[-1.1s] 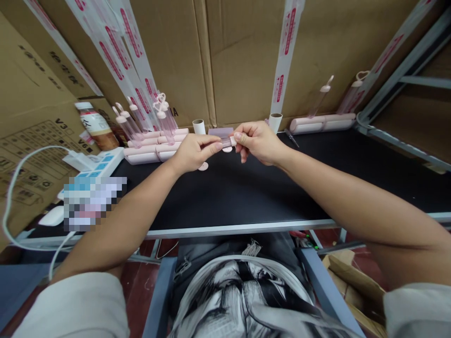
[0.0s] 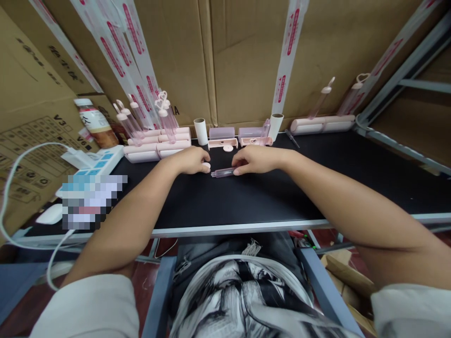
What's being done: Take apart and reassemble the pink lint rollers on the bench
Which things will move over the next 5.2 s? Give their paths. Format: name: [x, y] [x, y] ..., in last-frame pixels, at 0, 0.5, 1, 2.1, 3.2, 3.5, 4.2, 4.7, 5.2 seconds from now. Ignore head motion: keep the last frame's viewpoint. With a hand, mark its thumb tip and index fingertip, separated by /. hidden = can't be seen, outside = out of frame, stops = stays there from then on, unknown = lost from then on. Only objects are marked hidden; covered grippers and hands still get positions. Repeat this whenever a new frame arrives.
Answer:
white lint roll: [201, 131] [201, 131] [203, 131] [239, 126] [216, 126] [210, 126] [215, 127] [217, 129] [211, 124]
pink oval end cap: [207, 165] [201, 116] hidden hidden hidden hidden hidden hidden hidden
pink oval end cap: [228, 147] [228, 147] [228, 147] [228, 147] [228, 147] [228, 147] [231, 138] [233, 130] [223, 119]
left hand: [208, 172]/[208, 164] [202, 124]/[200, 119] [205, 118]/[203, 114] [200, 112]/[209, 119] unknown
right hand: [235, 174]/[235, 171] [231, 170]/[228, 165] [229, 168]/[226, 165] [226, 143]/[224, 128] [241, 121]/[229, 120] [224, 138]/[221, 144] [236, 157]/[235, 157] [231, 136]/[231, 125] [226, 141]/[230, 107]

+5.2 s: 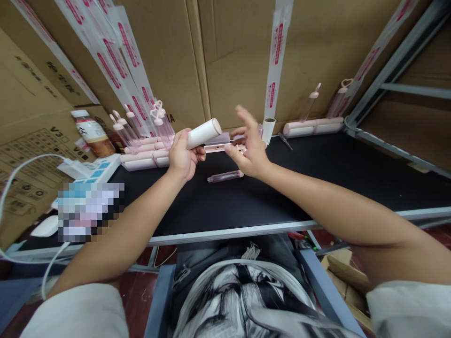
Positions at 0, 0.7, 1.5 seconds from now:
pink oval end cap: [217, 126] [200, 114] [196, 110]
left hand: [187, 125]/[189, 132] [216, 141]/[205, 140] [213, 135]/[202, 136]
right hand: [220, 147]/[223, 116] [240, 148]/[226, 145] [235, 155]/[225, 150]

